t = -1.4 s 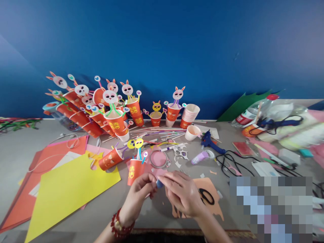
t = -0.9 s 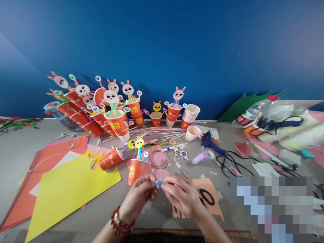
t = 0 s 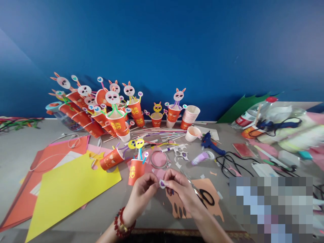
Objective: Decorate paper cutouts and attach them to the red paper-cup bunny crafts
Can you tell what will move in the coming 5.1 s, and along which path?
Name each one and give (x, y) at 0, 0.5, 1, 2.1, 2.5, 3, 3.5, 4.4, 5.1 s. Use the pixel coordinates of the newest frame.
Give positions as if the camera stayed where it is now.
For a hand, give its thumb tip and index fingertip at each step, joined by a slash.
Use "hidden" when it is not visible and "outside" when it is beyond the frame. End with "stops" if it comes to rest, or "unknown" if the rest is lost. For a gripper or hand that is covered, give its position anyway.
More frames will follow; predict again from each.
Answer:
red paper cup with yellow bunny and blue straw arms: (136, 171) (136, 171) (136, 171) (142, 172) (149, 178) (152, 181) (154, 184) (158, 189) (158, 189)
small round paper cutout with purple heart: (162, 184) (160, 181) (160, 180) (161, 179) (168, 176) (167, 178) (167, 176) (158, 169) (157, 169)
left hand: (161, 182)/(158, 187) (157, 179)/(156, 183) (157, 179)/(156, 183) (143, 175)/(138, 161) (151, 182)/(147, 163) (159, 186)/(146, 162) (159, 187)/(153, 167) (162, 194)/(158, 170) (161, 194)/(158, 171)
right hand: (165, 181)/(168, 184) (167, 176)/(169, 182) (162, 180)/(165, 184) (163, 179)/(166, 184) (171, 177)/(172, 181) (171, 178)/(172, 185) (171, 175)/(173, 182) (163, 171)/(162, 175) (161, 170)/(161, 172)

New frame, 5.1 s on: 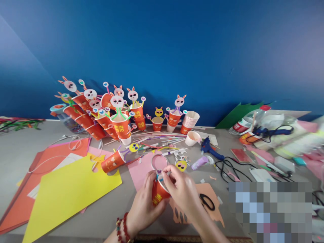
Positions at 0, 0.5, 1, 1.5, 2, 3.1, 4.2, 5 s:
small round paper cutout with purple heart: (159, 172) (160, 173) (153, 169) (153, 169) (154, 168) (145, 166) stops
left hand: (162, 197)/(160, 173) (162, 199)/(160, 174) (160, 191)/(154, 170) (158, 190)/(152, 169) (157, 190)/(152, 170) (156, 190)/(146, 170) stops
right hand: (163, 173)/(163, 175) (163, 175)/(161, 169) (161, 188)/(154, 174) (157, 192)/(152, 174) (158, 193)/(153, 174) (177, 177)/(177, 181) (180, 175)/(182, 179) (174, 172)/(178, 179)

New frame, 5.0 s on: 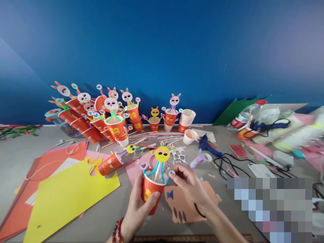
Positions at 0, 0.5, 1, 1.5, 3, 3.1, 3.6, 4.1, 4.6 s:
red paper cup with yellow bunny and blue straw arms: (151, 194) (152, 194) (152, 194) (153, 195) (156, 199) (156, 199) stops
small round paper cutout with purple heart: (143, 166) (143, 166) (142, 167) (143, 167) (141, 171) stops
left hand: (155, 190)/(144, 169) (155, 191)/(144, 169) (155, 192)/(144, 170) (155, 193)/(144, 171) (143, 170)/(142, 173) (144, 171)/(142, 176) stops
right hand: (170, 172)/(174, 179) (169, 173)/(172, 180) (168, 173)/(172, 181) (170, 174)/(174, 182) (158, 199)/(152, 182) (158, 199)/(152, 181) (162, 199)/(154, 177) (162, 201)/(154, 180) (163, 201)/(154, 180)

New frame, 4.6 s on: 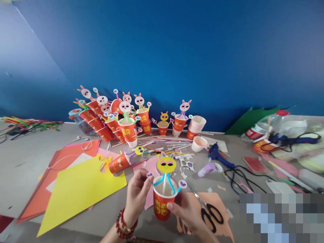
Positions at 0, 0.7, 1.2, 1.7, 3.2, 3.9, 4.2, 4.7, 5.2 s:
red paper cup with yellow bunny and blue straw arms: (164, 204) (165, 202) (154, 181) (153, 181) (156, 187) (160, 189) (161, 190) stops
small round paper cutout with purple heart: (149, 175) (152, 172) (139, 159) (135, 158) (147, 176) (153, 175) (154, 175) (152, 175) (151, 177)
left hand: (151, 175)/(150, 179) (153, 183)/(153, 171) (155, 177)/(153, 165) (154, 176)/(150, 166) (162, 190)/(152, 171) (166, 192)/(157, 171) (166, 192)/(157, 172) (168, 195)/(157, 173) (168, 198)/(157, 176)
right hand: (169, 204)/(161, 183) (173, 201)/(162, 181) (169, 187)/(162, 177) (153, 200)/(151, 207) (168, 192)/(168, 177) (171, 191)/(173, 183) (171, 194)/(175, 191) (173, 194)/(174, 188) (172, 195)/(176, 192)

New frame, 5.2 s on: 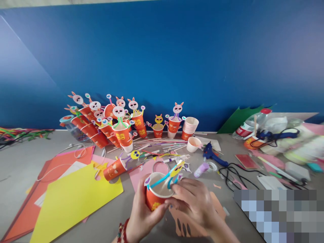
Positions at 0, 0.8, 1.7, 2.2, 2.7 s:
red paper cup with yellow bunny and blue straw arms: (156, 196) (153, 192) (152, 186) (151, 184) (152, 187)
small round paper cutout with purple heart: (147, 182) (136, 170) (134, 165) (133, 164) (134, 168)
left hand: (165, 201)/(152, 179) (157, 192)/(151, 174) (155, 183)/(145, 169) (153, 181)/(144, 165) (156, 185)/(146, 169)
right hand: (168, 198)/(171, 194) (177, 199)/(175, 194) (150, 211)/(152, 227) (147, 217)/(148, 232) (150, 207)/(150, 221)

